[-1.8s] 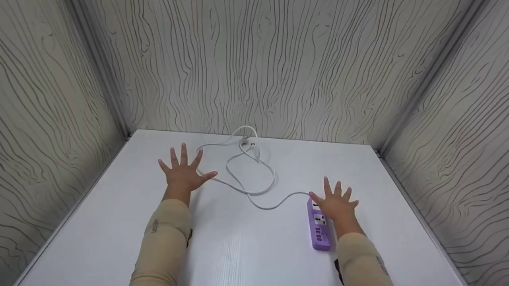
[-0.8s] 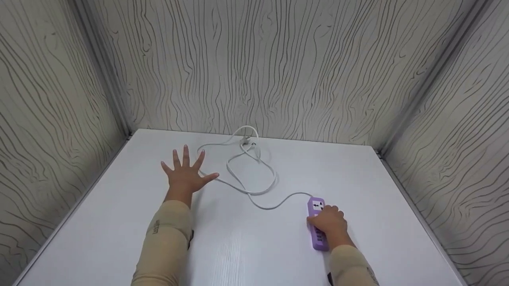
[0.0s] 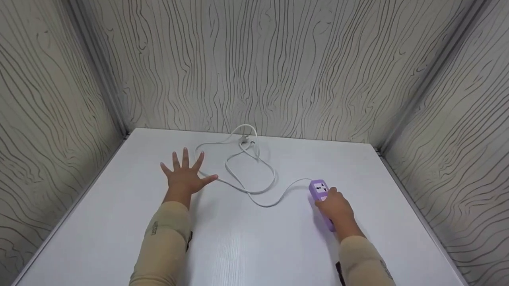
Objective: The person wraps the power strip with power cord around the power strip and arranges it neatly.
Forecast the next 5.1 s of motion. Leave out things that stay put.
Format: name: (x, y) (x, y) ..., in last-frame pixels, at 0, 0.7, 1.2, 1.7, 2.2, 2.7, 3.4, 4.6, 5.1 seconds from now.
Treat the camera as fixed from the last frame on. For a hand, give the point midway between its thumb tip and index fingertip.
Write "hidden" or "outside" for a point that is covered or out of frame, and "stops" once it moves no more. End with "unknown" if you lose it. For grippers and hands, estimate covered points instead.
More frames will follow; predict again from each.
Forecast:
purple power strip with white cord: (324, 204) (306, 184) (294, 182) (286, 180) (278, 181) (277, 182) (279, 182) (280, 198) (280, 201)
left hand: (216, 171) (236, 176) (259, 180) (265, 178) (271, 186) (277, 190) (268, 201) (266, 197) (266, 190)
right hand: (331, 202) (310, 185) (298, 185) (290, 185) (283, 186) (282, 187) (286, 189) (284, 205) (283, 208)

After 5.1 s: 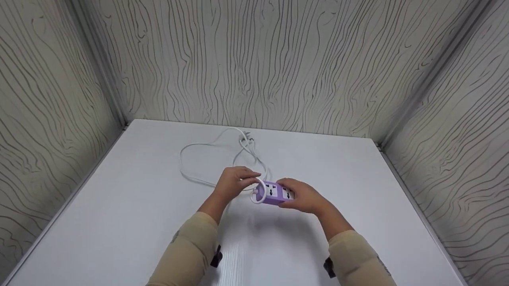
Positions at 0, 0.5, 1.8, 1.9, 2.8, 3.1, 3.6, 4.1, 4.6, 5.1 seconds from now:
purple power strip with white cord: (281, 194) (279, 191) (278, 185) (278, 185) (281, 177) (280, 177) (286, 174) (299, 174) (295, 180) (284, 191)
left hand: (266, 183) (267, 181) (263, 189) (261, 186) (270, 198) (271, 201) (267, 201) (264, 196) (268, 186) (270, 179)
right hand: (283, 201) (280, 198) (282, 190) (282, 190) (287, 183) (287, 184) (295, 180) (308, 181) (303, 188) (289, 198)

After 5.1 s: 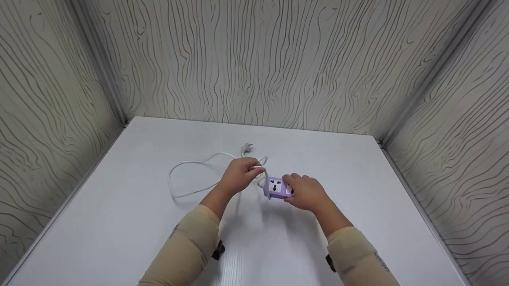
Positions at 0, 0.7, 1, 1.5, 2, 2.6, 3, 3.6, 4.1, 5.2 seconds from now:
purple power strip with white cord: (284, 189) (278, 193) (277, 190) (274, 183) (271, 179) (283, 164) (304, 149) (319, 148) (287, 162) (277, 174)
left hand: (270, 177) (262, 172) (262, 172) (266, 171) (263, 177) (264, 180) (254, 185) (245, 188) (256, 162) (262, 173)
right hand: (289, 196) (282, 199) (280, 195) (276, 190) (271, 183) (286, 168) (312, 152) (324, 152) (293, 166) (282, 180)

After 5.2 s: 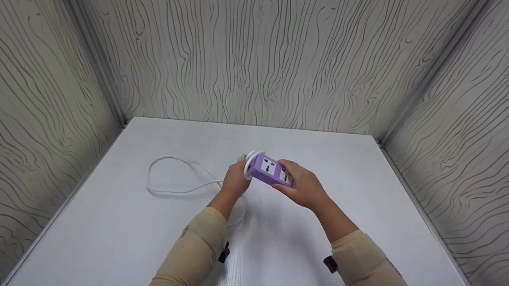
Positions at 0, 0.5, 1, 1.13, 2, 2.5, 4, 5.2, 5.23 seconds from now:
purple power strip with white cord: (276, 174) (275, 174) (272, 181) (272, 185) (273, 204) (277, 193) (281, 170) (292, 172) (292, 172)
left hand: (261, 173) (264, 167) (267, 156) (267, 156) (278, 172) (268, 166) (271, 189) (271, 194) (271, 194)
right hand: (282, 180) (280, 181) (275, 188) (274, 190) (272, 209) (279, 200) (289, 177) (300, 180) (300, 180)

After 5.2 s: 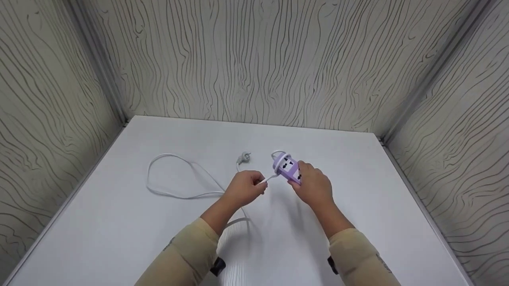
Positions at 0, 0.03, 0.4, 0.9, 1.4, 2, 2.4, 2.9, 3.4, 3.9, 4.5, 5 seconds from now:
purple power strip with white cord: (293, 171) (293, 171) (296, 168) (299, 168) (293, 172) (280, 186) (275, 195) (273, 196) (272, 189) (271, 185) (271, 181) (271, 176)
left hand: (272, 193) (272, 193) (268, 194) (266, 195) (268, 189) (267, 178) (265, 175) (261, 176) (259, 179) (261, 177) (257, 176) (255, 183)
right hand: (301, 179) (301, 179) (303, 177) (308, 176) (302, 180) (287, 193) (279, 201) (276, 203) (275, 198) (273, 193) (274, 186) (274, 179)

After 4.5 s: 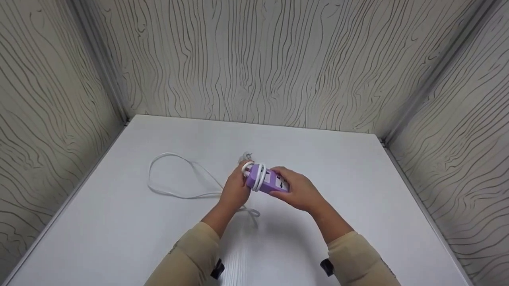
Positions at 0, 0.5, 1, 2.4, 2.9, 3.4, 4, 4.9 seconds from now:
purple power strip with white cord: (272, 181) (272, 177) (285, 162) (296, 163) (294, 164) (285, 166) (279, 171) (275, 169)
left hand: (258, 176) (256, 183) (247, 189) (237, 202) (232, 186) (255, 169) (265, 172) (268, 185)
right hand: (275, 187) (276, 180) (292, 167) (304, 168) (301, 168) (292, 170) (284, 174) (283, 176)

